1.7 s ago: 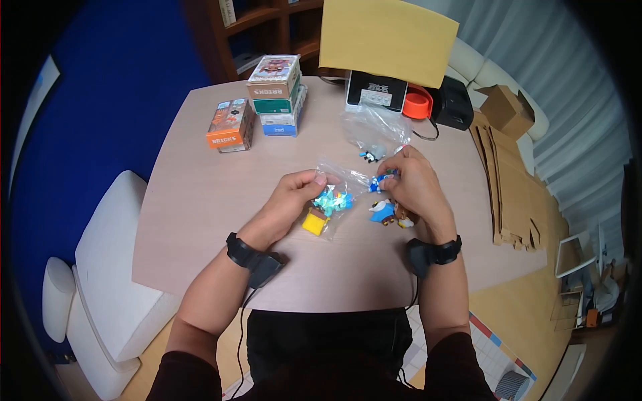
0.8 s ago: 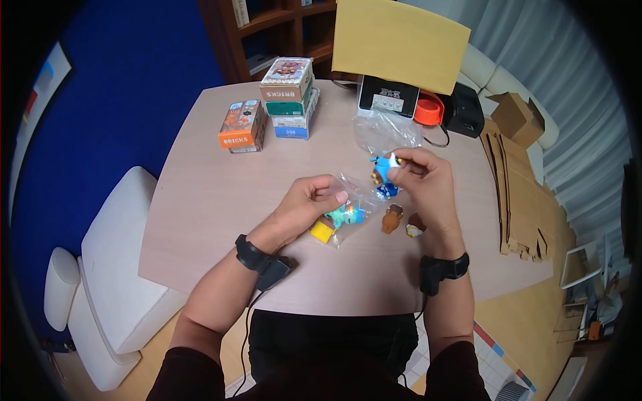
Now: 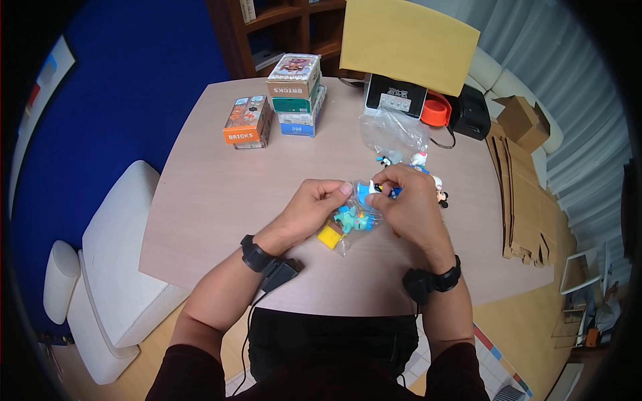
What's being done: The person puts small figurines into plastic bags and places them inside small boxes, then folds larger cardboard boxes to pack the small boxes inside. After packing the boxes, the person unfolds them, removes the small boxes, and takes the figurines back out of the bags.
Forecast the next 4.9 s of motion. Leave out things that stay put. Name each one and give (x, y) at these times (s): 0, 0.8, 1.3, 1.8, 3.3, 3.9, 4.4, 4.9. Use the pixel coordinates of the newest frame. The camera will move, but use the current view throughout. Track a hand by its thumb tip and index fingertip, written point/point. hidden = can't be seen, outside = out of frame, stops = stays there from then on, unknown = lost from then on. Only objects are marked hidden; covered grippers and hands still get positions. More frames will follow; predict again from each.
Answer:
clear plastic bag with yellow and teal toys: (350, 218) (344, 219) (333, 244) (342, 226) (345, 201) (346, 207) (360, 198) (361, 196)
light blue duck figurine: (367, 191) (352, 201) (339, 222) (344, 204) (345, 176) (356, 182) (370, 174) (371, 173)
left hand: (349, 187)/(360, 199) (350, 189)/(362, 191) (352, 190)/(363, 188) (343, 178)/(354, 171) (351, 190)/(346, 197) (338, 172)/(346, 199) (346, 210)/(354, 190) (353, 219)/(354, 187)
right hand: (372, 198)/(380, 184) (365, 195)/(370, 194) (346, 203)/(344, 197) (361, 198)/(352, 179) (371, 180)/(362, 155) (361, 186)/(355, 173) (371, 178)/(365, 163) (372, 180)/(368, 162)

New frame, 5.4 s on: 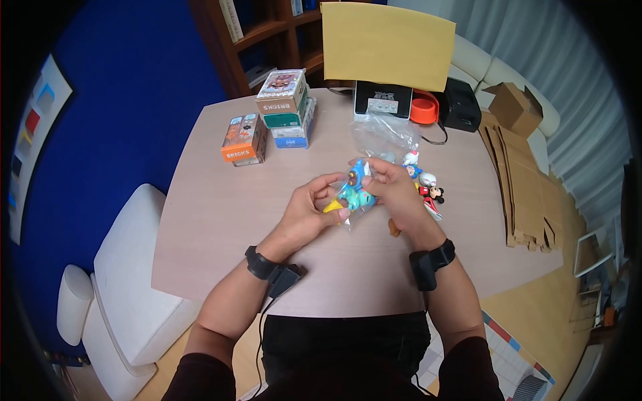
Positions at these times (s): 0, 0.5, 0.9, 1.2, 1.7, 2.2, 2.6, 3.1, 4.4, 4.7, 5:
clear plastic bag with yellow and teal toys: (352, 196) (347, 200) (343, 196) (350, 192) (361, 189) (398, 167) (378, 176) (377, 173) hidden (353, 174) (350, 172)
light blue duck figurine: (358, 173) (349, 184) (353, 183) (364, 173) (374, 170) (413, 150) (386, 159) (379, 159) hidden hidden hidden
white and brown bricks box: (282, 90) (282, 90) (282, 90) (282, 90) (286, 76) (339, 179) (337, 191) (337, 188) (333, 192) (326, 182) (324, 183)
left hand: (350, 215)/(348, 181) (348, 204)/(345, 184) (343, 201)/(335, 181) (304, 125)/(282, 97) (282, 101)/(260, 72) (312, 165)/(329, 167) (312, 168)/(329, 172) (323, 177)/(323, 164) (315, 172)/(322, 166) (300, 163)/(319, 161) (298, 163)/(318, 160)
right hand: (361, 177)/(352, 164) (359, 177)/(356, 193) (349, 189)/(340, 184) (357, 176)/(351, 176) (367, 173)/(361, 172) (410, 151)/(404, 142) (383, 161)/(381, 148) (375, 162)/(379, 153) (361, 180)/(361, 179) (364, 179)/(362, 166) (362, 185)/(364, 181)

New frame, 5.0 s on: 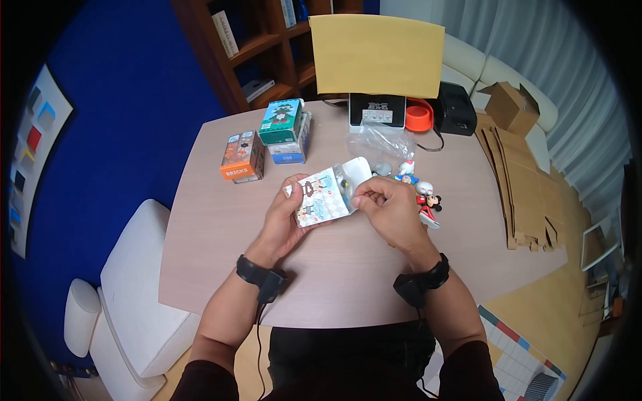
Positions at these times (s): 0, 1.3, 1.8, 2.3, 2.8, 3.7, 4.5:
white and brown bricks box: (321, 197) (329, 202) (331, 203) (328, 198) (349, 195) (236, 142) (236, 139)
left hand: (294, 180)/(314, 176) (303, 185)/(311, 180) (306, 187)/(314, 182) (304, 186)/(313, 181) (352, 232)/(312, 166) (255, 152)/(216, 140) (261, 160)/(223, 135)
right hand: (357, 199)/(359, 195) (354, 192)/(347, 166) (358, 193)/(353, 166) (342, 196)/(348, 159) (366, 177)/(353, 166) (338, 201)/(330, 197) (406, 175)/(400, 162)

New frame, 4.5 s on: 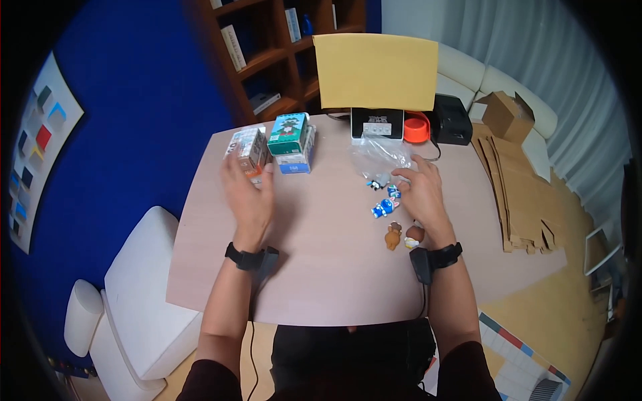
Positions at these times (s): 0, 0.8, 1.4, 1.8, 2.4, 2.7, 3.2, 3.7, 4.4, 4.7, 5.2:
clear plastic zip bag: (381, 160) (366, 157) (341, 197) (331, 216) (331, 220) (331, 218) (333, 215) (336, 213) (333, 222) (329, 220) (330, 217)
blue and white rabbit figurine: (384, 208) (384, 208) (384, 208) (384, 208) (384, 208) (381, 206) (373, 207) (350, 204) (341, 209) (327, 229) (336, 225)
left hand: (270, 168)/(235, 144) (341, 170)/(339, 164) (315, 198)/(322, 183) (329, 228)/(330, 187) (333, 232)/(336, 216) (334, 231)/(334, 216) (333, 220)/(336, 215) (334, 224)/(332, 208) (330, 212)/(342, 218) (328, 205)/(343, 204) (320, 196)/(335, 186)
right hand: (402, 182)/(397, 171) (400, 186)/(397, 167) (364, 201)/(365, 175) (347, 225)/(346, 218) (399, 188)/(394, 182) (390, 211)/(379, 201) (386, 208)/(378, 200) (359, 212)/(346, 193) (352, 212)/(342, 197) (342, 235)/(335, 222) (353, 211)/(348, 205)

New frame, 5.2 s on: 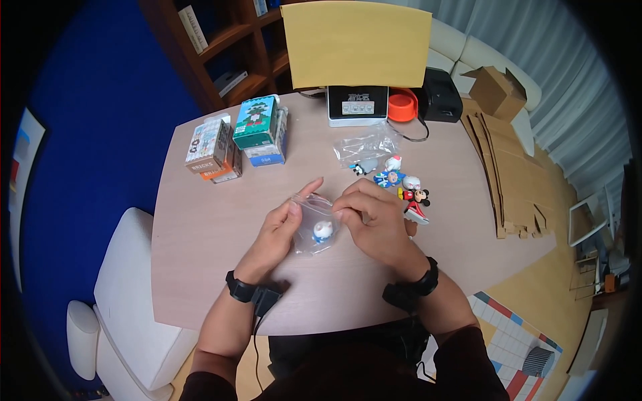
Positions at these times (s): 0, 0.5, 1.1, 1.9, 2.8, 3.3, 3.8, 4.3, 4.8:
clear plastic zip bag: (315, 226) (318, 220) (319, 219) (324, 237) (328, 222) (326, 223) (323, 225) (322, 230) (326, 233)
blue and white rabbit figurine: (322, 233) (311, 237) (314, 242) (316, 249) hidden hidden hidden hidden hidden
blue figurine with striped robe: (388, 178) (382, 177) (356, 183) (325, 223) (327, 222) (319, 235) (319, 239) (313, 245) (322, 246)
white and pink cat figurine: (393, 163) (393, 163) (393, 163) (393, 163) (393, 163) (393, 163) (383, 181) (343, 206) (335, 213)
left hand: (300, 202)/(316, 183) (303, 200)/(319, 191) (324, 230)/(323, 200) (313, 212)/(329, 197) (317, 220)/(322, 181) (316, 212)/(326, 212) (317, 215)/(325, 206) (324, 229)/(325, 200) (330, 233)/(329, 205)
right hand: (340, 215)/(334, 209) (396, 182)/(393, 174) (363, 192)/(359, 170) (339, 221)/(329, 204) (348, 213)/(333, 196) (407, 165)/(402, 156) (388, 187)/(384, 173) (350, 206)/(341, 189) (338, 215)/(342, 199)

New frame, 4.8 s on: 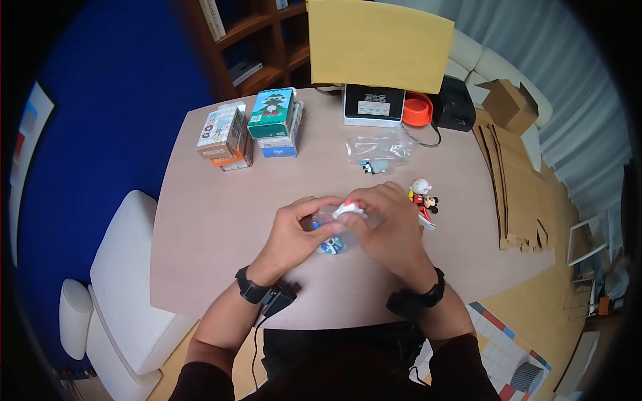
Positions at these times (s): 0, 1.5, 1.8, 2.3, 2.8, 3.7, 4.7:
clear plastic zip bag: (336, 230) (331, 239) (358, 230) (327, 222) (330, 226) (378, 179) (376, 178)
blue and white rabbit figurine: hidden hidden hidden (332, 232) (326, 240) (370, 190) hidden
blue figurine with striped robe: (331, 242) (334, 253) (365, 246) (345, 231) (328, 218) (376, 165) (373, 170)
white and pink cat figurine: (349, 210) (324, 226) (347, 223) hidden hidden (396, 173) (388, 181)
green bricks box: (272, 112) (272, 112) (272, 112) (272, 112) (272, 112) (313, 181) (330, 198)
left hand: (340, 229)/(341, 201) (306, 215)/(313, 184) (338, 231)/(335, 194) (332, 213)/(330, 202) (293, 154)/(280, 129) (309, 215)/(315, 169) (315, 224)/(329, 174)
right hand: (350, 212)/(356, 197) (351, 230)/(328, 214) (357, 220)/(345, 197) (348, 220)/(330, 191) (332, 232)/(332, 206) (378, 180)/(380, 161) (373, 184)/(387, 161)

